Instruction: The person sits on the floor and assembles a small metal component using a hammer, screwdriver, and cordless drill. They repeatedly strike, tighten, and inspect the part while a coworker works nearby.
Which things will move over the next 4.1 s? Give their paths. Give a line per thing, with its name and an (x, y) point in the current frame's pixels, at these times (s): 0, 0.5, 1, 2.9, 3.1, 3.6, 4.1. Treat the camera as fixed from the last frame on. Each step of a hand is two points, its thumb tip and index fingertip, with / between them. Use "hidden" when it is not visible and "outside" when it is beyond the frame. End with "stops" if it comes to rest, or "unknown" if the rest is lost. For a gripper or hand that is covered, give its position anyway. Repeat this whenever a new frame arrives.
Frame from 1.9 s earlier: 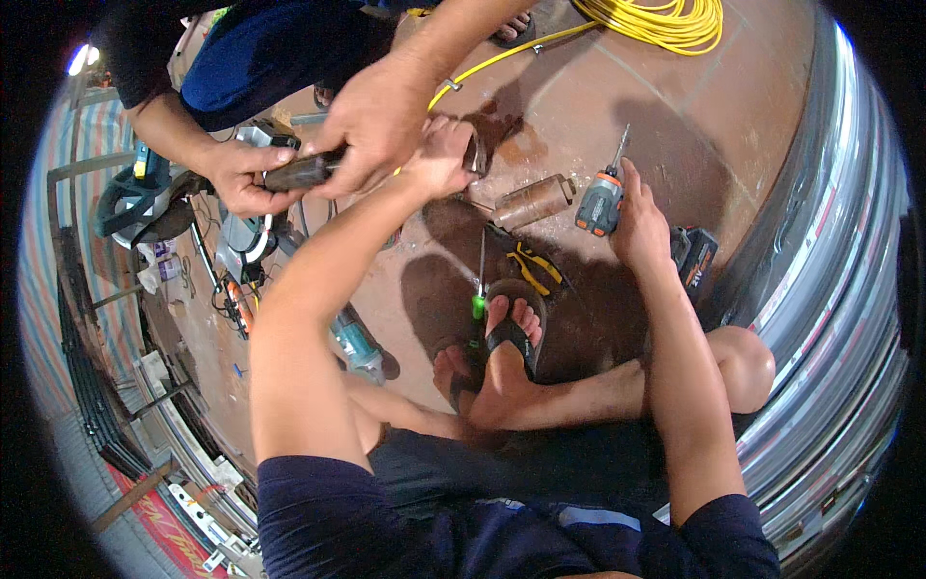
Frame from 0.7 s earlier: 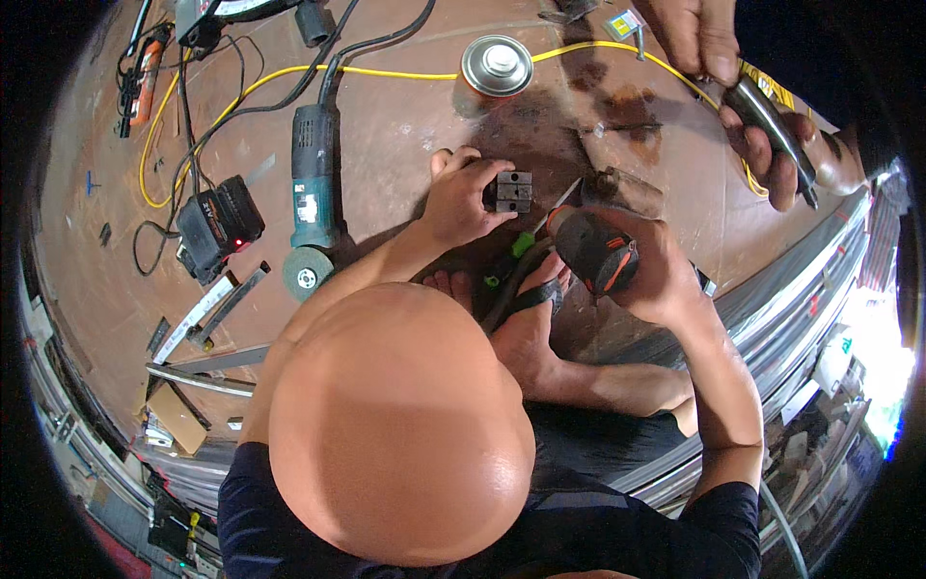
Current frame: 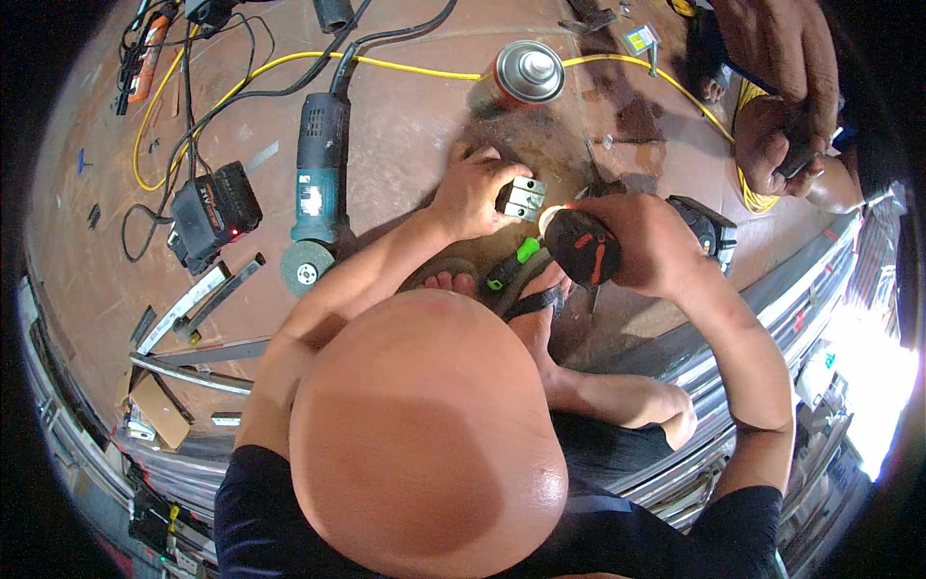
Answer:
steel block with holes: (524, 198) (523, 201) (523, 202) (556, 214) (621, 210) (821, 274) (748, 332)
black and orange cordless drill: (584, 246) (588, 244) (585, 246) (638, 262) (660, 277) (747, 406) (747, 406)
left hand: (519, 215)/(527, 178) (518, 219)/(528, 180) (519, 218)/(526, 179) (570, 241)/(554, 213) (662, 187)/(623, 196) (866, 255)/(817, 263) (722, 360)/(785, 316)
right hand: (599, 267)/(576, 214) (598, 252)/(580, 219) (612, 232)/(588, 214) (637, 283)/(653, 257) (646, 270)/(670, 243) (725, 289)/(729, 251) (714, 346)/(768, 302)

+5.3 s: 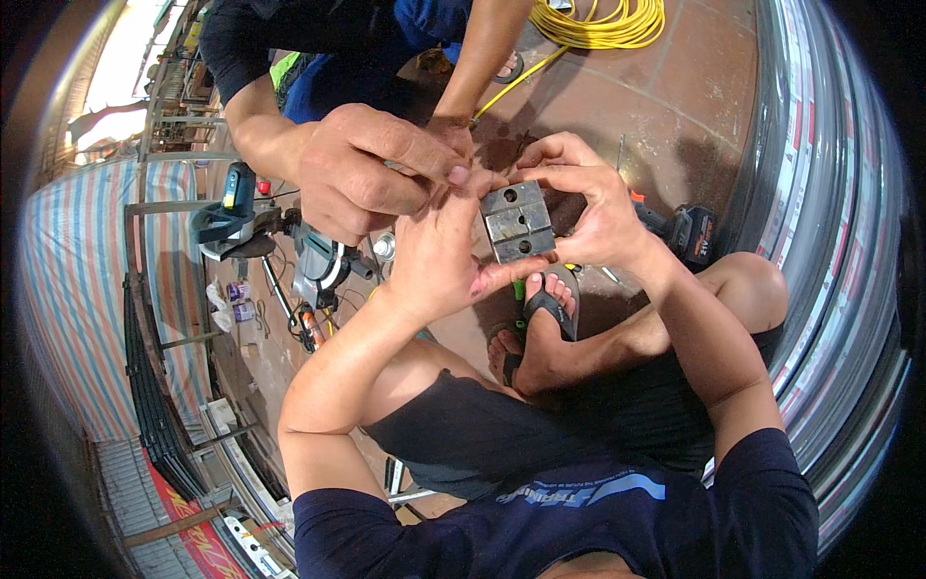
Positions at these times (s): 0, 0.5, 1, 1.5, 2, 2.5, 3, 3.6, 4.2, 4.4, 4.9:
steel block with holes: (517, 221) (515, 223) (512, 227) (517, 229) (508, 215) (471, 268) (479, 258) stops
orange and green spray can: (385, 248) (385, 248) (385, 248) (385, 248) (385, 248) (385, 248) (385, 248) (387, 252) (469, 266) (470, 265) (474, 244)
left hand: (537, 266)/(498, 179) (536, 269)/(501, 183) (510, 257)/(503, 188) (534, 273)/(505, 189) (529, 257)/(497, 178) (483, 296)/(476, 243) (509, 272)/(485, 250) (529, 363)/(513, 339) (560, 467)/(553, 434) (568, 473)/(561, 439) (561, 480)/(552, 442)
right hand: (533, 250)/(517, 179) (532, 245)/(517, 179) (532, 231)/(518, 176) (527, 242)/(517, 181) (527, 249)/(518, 177) (572, 221)/(566, 186) (442, 277)/(407, 228) (451, 252)/(398, 204) (505, 268)/(479, 245) (505, 265)/(479, 244) (500, 246)/(477, 243)

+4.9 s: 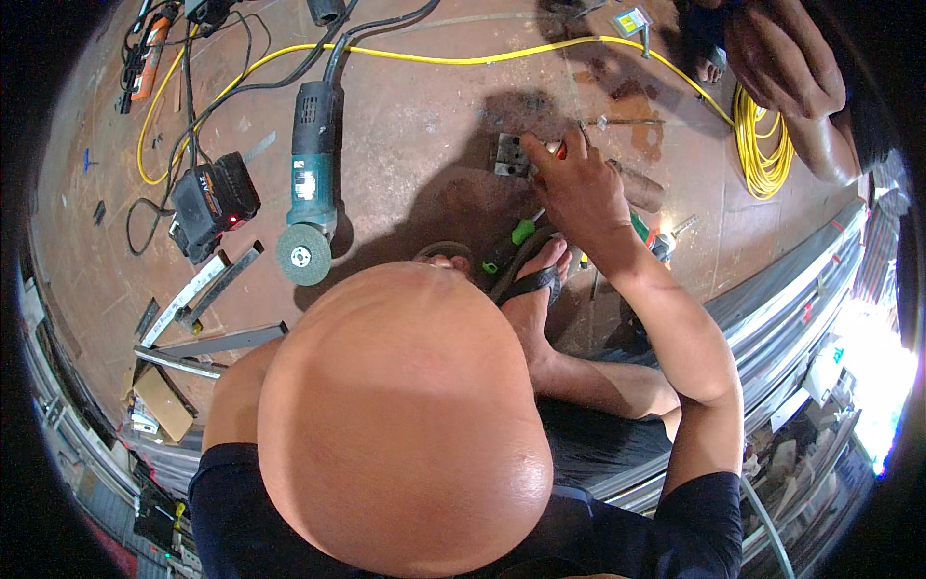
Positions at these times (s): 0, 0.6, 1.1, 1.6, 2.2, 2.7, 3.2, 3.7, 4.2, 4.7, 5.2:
steel block with holes: (511, 156) (511, 156) (507, 154) (510, 170) (522, 175) (526, 177) (525, 178) (528, 178) stops
black and orange cordless drill: (660, 248) (660, 248) (660, 248) (660, 248) (682, 268) (602, 225) (590, 219) (591, 215) (591, 210) (581, 229) (595, 218)
orange and green spray can: (567, 162) (575, 175) (749, 246) stops
left hand: (446, 464)/(469, 433) (467, 364)/(461, 313) (489, 193)/(501, 125) (500, 194)/(505, 147) (515, 195)/(522, 155) (521, 195)/(526, 156) (521, 196)/(526, 158) (521, 198)/(527, 158) (527, 191)/(529, 158) stops
right hand: (551, 172)/(527, 138) (573, 178)/(573, 129) (753, 231)/(786, 254) (665, 278)/(694, 267) (657, 294)/(673, 245) (600, 244)/(589, 196) (598, 242)/(579, 185) (606, 239)/(577, 179) (605, 229)/(574, 178) (605, 237)/(574, 183) (600, 234)/(583, 181)

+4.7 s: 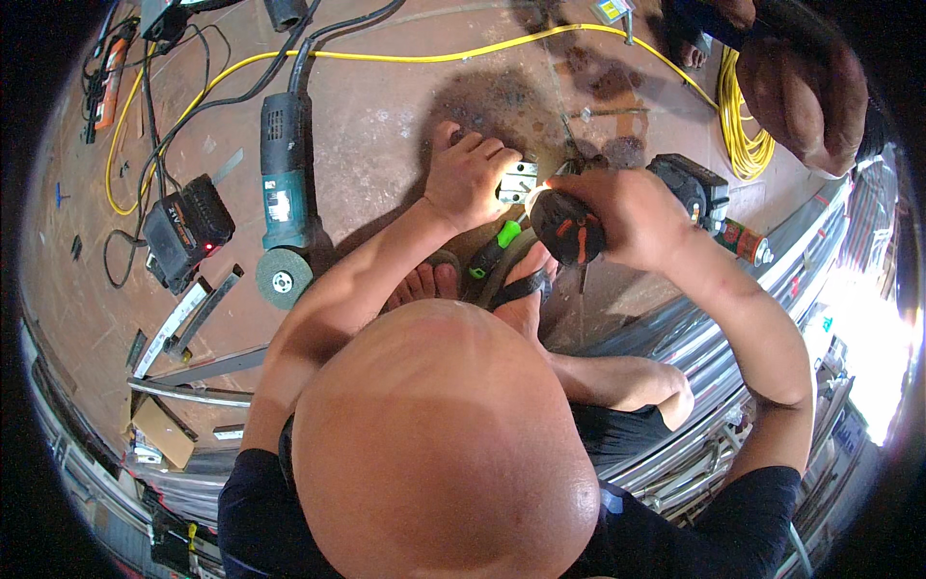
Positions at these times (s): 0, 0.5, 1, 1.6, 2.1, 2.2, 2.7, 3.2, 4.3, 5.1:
steel block with holes: (518, 182) (519, 178) (516, 179) (512, 177) (512, 177) (512, 177) (512, 177) (512, 177) (512, 177) (509, 206)
black and orange cordless drill: (569, 227) (582, 215) (584, 215) (657, 260) (637, 234) (631, 231) (634, 221) (645, 220) stops
left hand: (512, 192)/(516, 161) (514, 189)/(513, 158) (509, 191)/(508, 157) (490, 210)/(490, 138) (480, 339)/(497, 289) (482, 343)/(499, 294) (469, 356)/(487, 315) (371, 393)/(365, 368) (205, 374)/(195, 331) (419, 367)/(394, 332)
right hand: (594, 236)/(561, 182) (590, 233)/(569, 180) (593, 229)/(575, 182) (652, 278)/(685, 233) (631, 252)/(658, 225) (630, 247)/(654, 223) (628, 246)/(660, 223) (639, 361)/(638, 314) (512, 187)/(509, 133) (498, 217)/(511, 174)

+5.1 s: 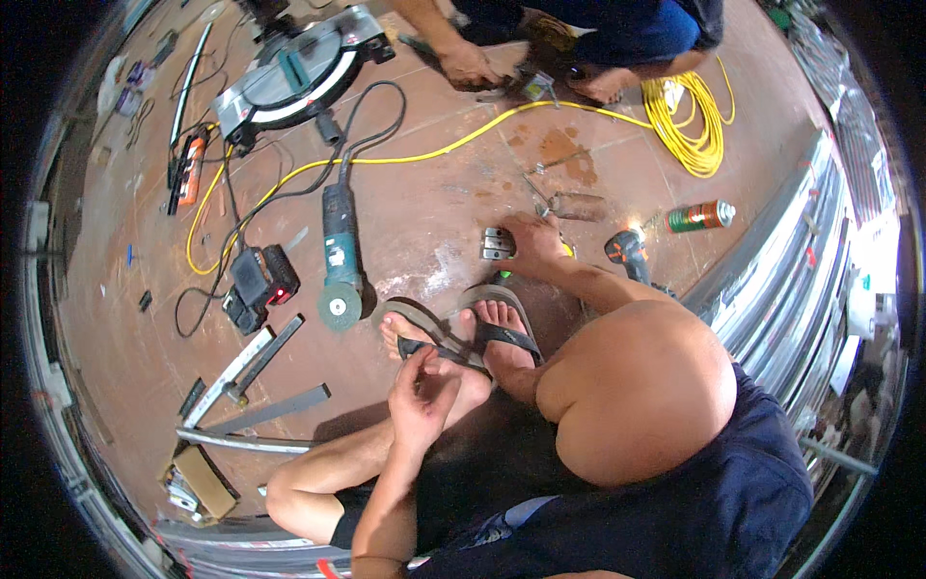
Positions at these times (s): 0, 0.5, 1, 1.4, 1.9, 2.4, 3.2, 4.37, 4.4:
steel block with holes: (498, 243) (480, 241) (474, 250) (474, 250) (488, 228) (562, 146) (518, 181) (432, 354) (436, 354)
left hand: (448, 379)/(425, 349) (430, 364)/(408, 336) (431, 361)/(408, 334) (432, 362)/(410, 335) (433, 362)/(410, 336) (431, 362)/(409, 335) (435, 362)/(411, 336) (467, 358)/(432, 319) (469, 361)/(436, 321)
right hand: (499, 263)/(501, 230) (478, 255)/(483, 228) (503, 289)/(455, 238) (485, 290)/(459, 214) (503, 276)/(474, 180) (559, 212)/(553, 91) (529, 236)/(511, 136) (504, 348)/(467, 329) (505, 349)/(471, 333)

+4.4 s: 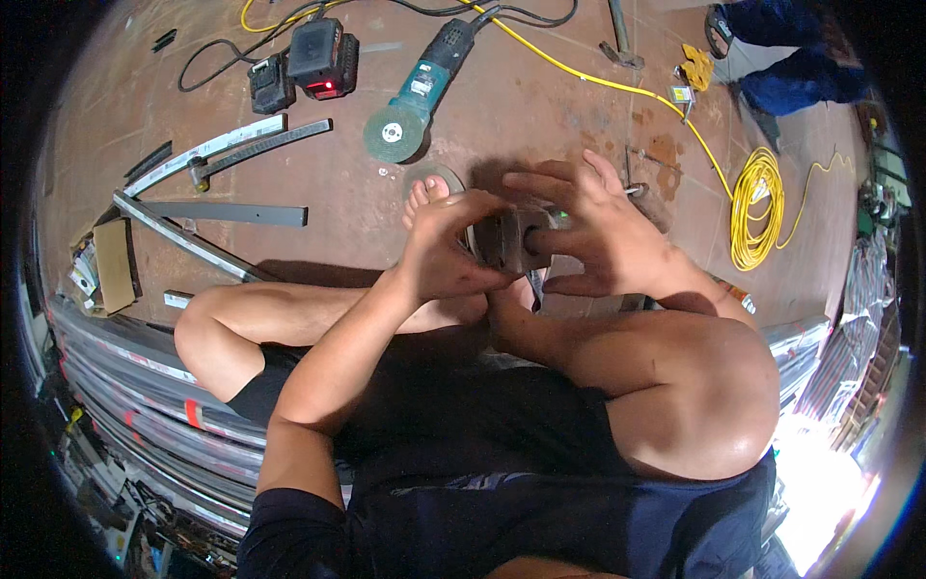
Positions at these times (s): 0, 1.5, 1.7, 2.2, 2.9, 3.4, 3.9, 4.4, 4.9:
steel block with holes: (512, 240) (489, 168) (491, 169) (504, 174) (515, 175) (522, 175) (529, 177) stops
black and orange cordless drill: (686, 263) (686, 263) (678, 269) (701, 257) (673, 196) (641, 197) (588, 191) (589, 188) (579, 187)
left hand: (507, 268)/(506, 207) (487, 192)/(478, 150) (483, 188)/(486, 149) (502, 185)/(503, 158) (489, 164)/(493, 146) (504, 185)/(522, 157) (513, 186)/(531, 160) stops
right hand: (558, 279)/(543, 242) (675, 267)/(693, 257) (654, 294)/(677, 269) (661, 268)/(696, 249) (600, 224)/(610, 199) (596, 247)/(593, 198) (587, 220)/(573, 191) stops

